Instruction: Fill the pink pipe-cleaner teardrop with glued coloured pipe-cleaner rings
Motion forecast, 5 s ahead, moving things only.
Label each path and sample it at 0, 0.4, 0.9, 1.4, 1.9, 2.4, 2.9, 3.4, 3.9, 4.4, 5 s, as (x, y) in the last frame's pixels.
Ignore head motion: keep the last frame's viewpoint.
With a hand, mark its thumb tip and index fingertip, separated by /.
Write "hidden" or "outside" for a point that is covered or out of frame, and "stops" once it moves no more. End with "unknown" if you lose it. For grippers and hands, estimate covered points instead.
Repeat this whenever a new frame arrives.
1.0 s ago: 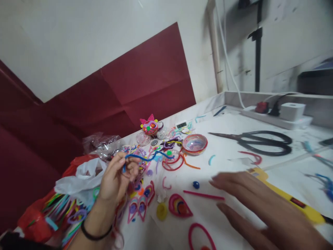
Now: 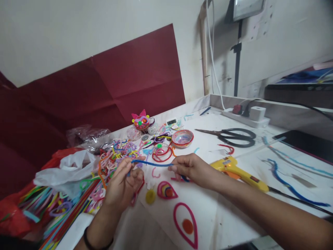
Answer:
short blue pipe cleaner: (164, 165) (190, 170) (184, 175) (177, 186) (179, 193) (182, 205) (189, 218) (191, 218) (197, 240) (196, 240) (184, 217)
left hand: (134, 164)/(133, 163) (121, 161)/(118, 162) (126, 159)/(126, 156) (175, 194)/(177, 204) (178, 197)/(176, 207) (183, 208)/(181, 220) (189, 220)/(188, 233) (198, 222)/(193, 234) (200, 245)/outside outside (181, 219)/(180, 212)
right hand: (167, 168)/(176, 177) (179, 161)/(181, 169) (180, 168)/(185, 168) (174, 181)/(181, 180) (187, 190)/(183, 194) (196, 207)/(187, 206) (207, 236)/(195, 214) (206, 222)/(198, 223) unknown

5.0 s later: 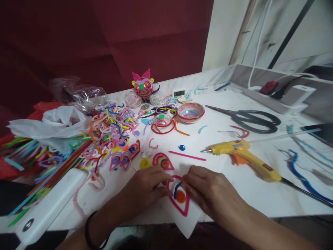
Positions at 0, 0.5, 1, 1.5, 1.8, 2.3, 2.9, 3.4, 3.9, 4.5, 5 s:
short blue pipe cleaner: (176, 188) (175, 186) (175, 188) (175, 189) (175, 189) (176, 190) (175, 193) (175, 194) (185, 188) stops
left hand: (173, 190)/(173, 183) (176, 193)/(174, 184) (177, 193)/(176, 186) (177, 196)/(176, 187) (176, 196)/(177, 189) (175, 196)/(178, 190) (174, 195)/(179, 191) (175, 195)/(179, 192) (175, 194)/(181, 191) stops
right hand: (185, 182)/(186, 191) (184, 183)/(182, 190) (185, 184)/(180, 191) (185, 186)/(181, 193) (185, 186)/(182, 195) (186, 188)/(182, 194) (187, 190)/(183, 198) (185, 189)/(185, 199) (194, 195)/(186, 189) (197, 196)/(191, 202) (194, 204)/(190, 211)

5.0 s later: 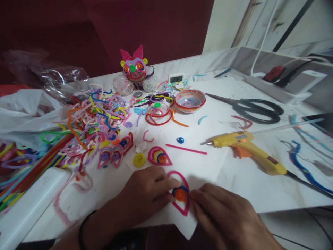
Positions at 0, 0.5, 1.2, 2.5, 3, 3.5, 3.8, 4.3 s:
short blue pipe cleaner: (183, 187) (184, 190) (185, 190) (187, 193) (187, 193) (185, 192) (186, 192) (181, 187)
left hand: (173, 193)/(180, 186) (174, 192)/(181, 188) (177, 194)/(181, 190) (174, 191)/(180, 192) (175, 191)/(181, 192) (176, 193)/(179, 193) (176, 193)/(180, 193) (179, 191)/(183, 190)
right hand: (196, 204)/(191, 211) (193, 204)/(188, 210) (194, 203)/(188, 210) (204, 206)/(195, 209) (212, 208)/(194, 201) (212, 205)/(190, 197) (206, 203)/(192, 205) (203, 198)/(191, 198)

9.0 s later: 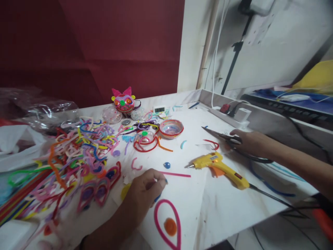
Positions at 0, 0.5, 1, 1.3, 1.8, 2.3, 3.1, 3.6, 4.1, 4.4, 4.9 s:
short blue pipe cleaner: (158, 197) (172, 189) (176, 200) (173, 202) (171, 200) (170, 206) (167, 217) (165, 219) (167, 212) (169, 211) (167, 203)
black scissors: (225, 158) (224, 141) stops
left hand: (165, 181)/(163, 187) (168, 188)/(170, 185) (174, 201)/(174, 201) (169, 203)/(169, 214) (167, 201)/(170, 215) (167, 211)/(169, 216) (165, 224)/(172, 223) (159, 218)/(170, 214) (163, 214)/(172, 214) (165, 214)/(169, 222) (159, 204)/(163, 209)

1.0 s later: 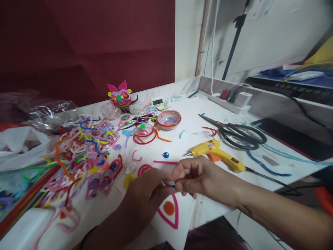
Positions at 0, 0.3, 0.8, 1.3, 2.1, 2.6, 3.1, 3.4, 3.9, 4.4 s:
short blue pipe cleaner: (171, 185) (170, 187) (168, 185) (167, 191) (165, 201) (164, 202) (164, 196) (166, 195) (165, 188) (156, 170)
left hand: (170, 186)/(170, 186) (166, 188)/(167, 197) (163, 187)/(167, 199) (165, 195)/(167, 200) (164, 206)/(170, 205) (158, 201)/(168, 197) (161, 198)/(169, 197) (163, 198)/(167, 204) (157, 190)/(161, 194) (152, 173)/(152, 178)
right hand: (173, 188)/(173, 183) (172, 189)/(171, 191) (173, 185)/(171, 195) (175, 192)/(171, 200) (171, 198)/(175, 211) (170, 199)/(175, 212) (170, 194)/(174, 207) (171, 192)/(172, 204) (208, 160)/(202, 160) (229, 132)/(232, 132)

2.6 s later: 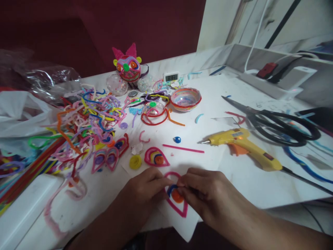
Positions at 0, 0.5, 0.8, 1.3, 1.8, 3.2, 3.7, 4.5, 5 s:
short blue pipe cleaner: (171, 188) (173, 184) (175, 183) (174, 175) (165, 154) (153, 147) (156, 149) stops
black scissors: (252, 115) (252, 115) (252, 115) (252, 115) (257, 114) (246, 110) (246, 110) (247, 116) (242, 107)
yellow hot glue gun: (240, 139) (240, 139) (240, 139) (240, 139) (240, 139) (240, 139) (268, 129) (228, 152) (228, 152)
left hand: (165, 187)/(177, 184) (169, 185)/(178, 185) (171, 184)/(175, 192) (165, 175)/(169, 180) (160, 157)/(160, 162) (154, 153)/(151, 154) (154, 154)/(152, 156) (159, 156)/(155, 161) (157, 155)/(154, 161)
right hand: (179, 187)/(183, 201) (181, 184)/(184, 198) (183, 182)/(183, 194) (240, 152)/(230, 152) (264, 120)/(266, 121) (257, 147)/(253, 148) (280, 138)/(270, 143) (269, 140)/(262, 138) (257, 114)/(256, 109)

